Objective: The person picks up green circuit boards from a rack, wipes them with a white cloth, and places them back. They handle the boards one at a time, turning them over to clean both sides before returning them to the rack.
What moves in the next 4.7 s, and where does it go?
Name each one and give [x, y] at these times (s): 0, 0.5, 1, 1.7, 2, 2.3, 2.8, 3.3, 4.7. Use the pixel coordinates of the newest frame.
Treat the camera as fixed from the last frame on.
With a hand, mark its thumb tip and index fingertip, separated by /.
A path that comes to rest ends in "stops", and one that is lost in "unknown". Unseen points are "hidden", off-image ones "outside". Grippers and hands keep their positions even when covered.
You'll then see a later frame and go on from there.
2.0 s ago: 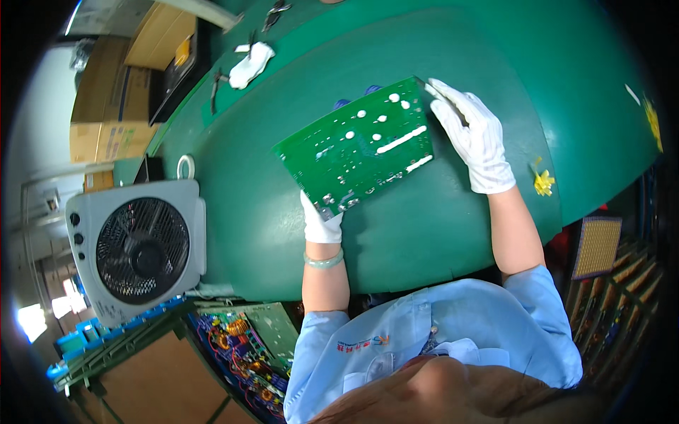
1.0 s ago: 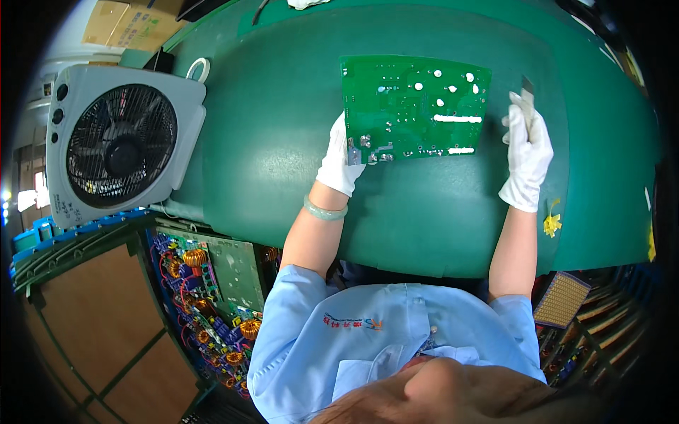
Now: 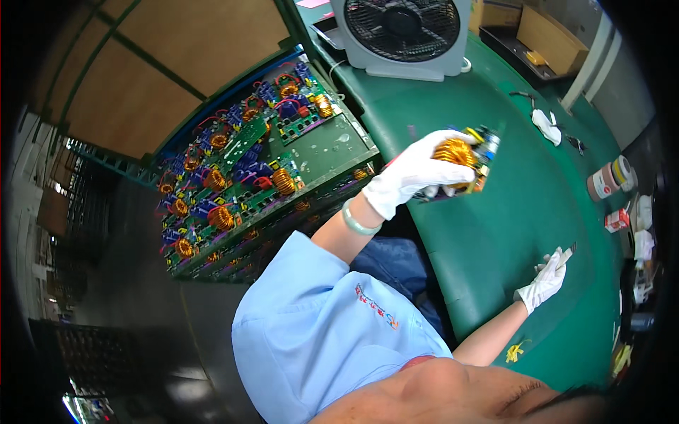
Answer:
green circuit board with copper coil: [462, 162] [328, 142] [328, 142] [324, 141] [319, 141] [325, 140] stops
small metal blade: [569, 252] [559, 242] [558, 243] [556, 248] [555, 248] [555, 243] [523, 211] [302, 162] [288, 172]
left hand: [468, 176]/[470, 146] [375, 134]/[360, 124] [372, 140]/[351, 123] [366, 140]/[345, 124] [359, 139]/[340, 126] [369, 142]/[346, 124] [308, 221]/[306, 208] [244, 211]/[223, 203] [241, 214]/[225, 204]
right hand: [558, 253]/[556, 249] [550, 244]/[546, 243] [548, 245]/[547, 242] [548, 249]/[546, 246] [546, 248]/[545, 246] [546, 246]/[547, 243] [517, 216]/[525, 205] [308, 182]/[299, 160] [294, 187]/[284, 168]

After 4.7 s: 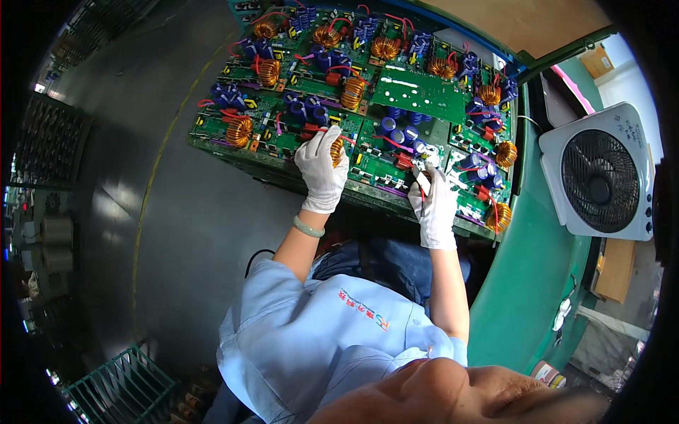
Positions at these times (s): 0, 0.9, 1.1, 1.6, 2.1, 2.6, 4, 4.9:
small metal blade: [429, 170] [510, 227] [498, 217] [494, 213] [489, 227] [496, 272] [483, 267] [508, 271]
green-framed wooden rack shelf: [520, 19] [520, 19] [520, 19] [520, 19] [520, 19] [520, 19] hidden outside
right hand: [418, 185]/[430, 164] [497, 217]/[513, 213] [485, 212]/[506, 208] [486, 209]/[503, 204] [481, 223]/[502, 214] [499, 271]/[506, 266] [490, 271]/[497, 266] [504, 270]/[508, 268]

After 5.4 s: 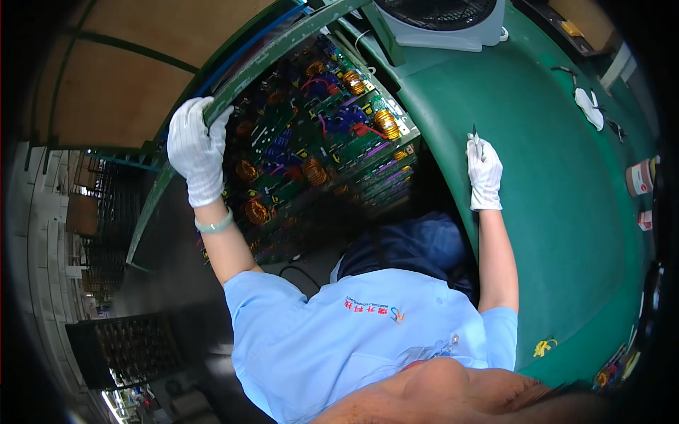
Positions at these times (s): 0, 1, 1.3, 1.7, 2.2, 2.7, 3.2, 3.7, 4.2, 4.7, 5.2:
small metal blade: [476, 139] [479, 143] [476, 140] [476, 144] hidden hidden hidden hidden [541, 152] stops
green-framed wooden rack shelf: [239, 79] [284, 79] [295, 99] [270, 130] [204, 182] [236, 170] [216, 176] [223, 168] [254, 132] [290, 118] [342, 120]
left hand: [226, 108]/[210, 99] [257, 136]/[239, 122] [286, 159]/[274, 144] [301, 180]/[302, 158] [233, 194]/[215, 191] [202, 249]/[199, 262] [207, 232]/[219, 246] [214, 232]/[218, 238] [205, 237]/[210, 236] [208, 231]/[205, 231] [409, 183]/[413, 171]
right hand: [469, 143]/[474, 141] [470, 144]/[471, 143] [468, 144]/[470, 141] [468, 144]/[469, 138] [520, 151]/[534, 142] [467, 149]/[482, 126] [427, 146]/[443, 111] [435, 142]/[450, 109] [412, 151]/[427, 123] [389, 150]/[402, 119] [445, 206]/[445, 193]

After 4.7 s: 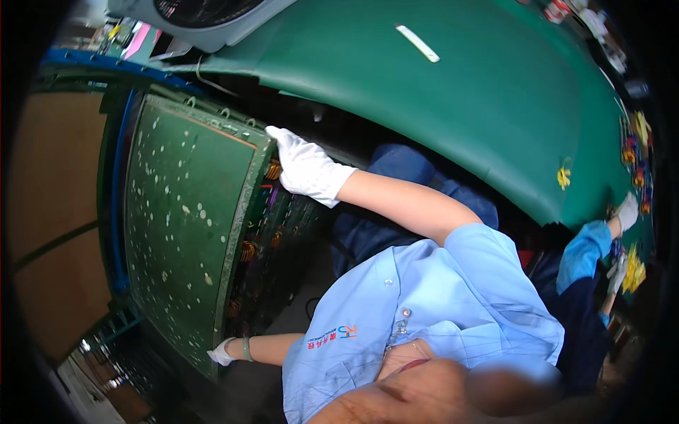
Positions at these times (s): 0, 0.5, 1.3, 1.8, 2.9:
left hand: [220, 348]/[218, 349] [315, 189]/[311, 173] [409, 147]/[403, 150] [433, 203]/[443, 199] [404, 145]/[404, 156]
right hand: [281, 170]/[269, 133] [369, 174]/[359, 162] [447, 210]/[444, 192] [434, 210]/[442, 206] [480, 220]/[485, 218]

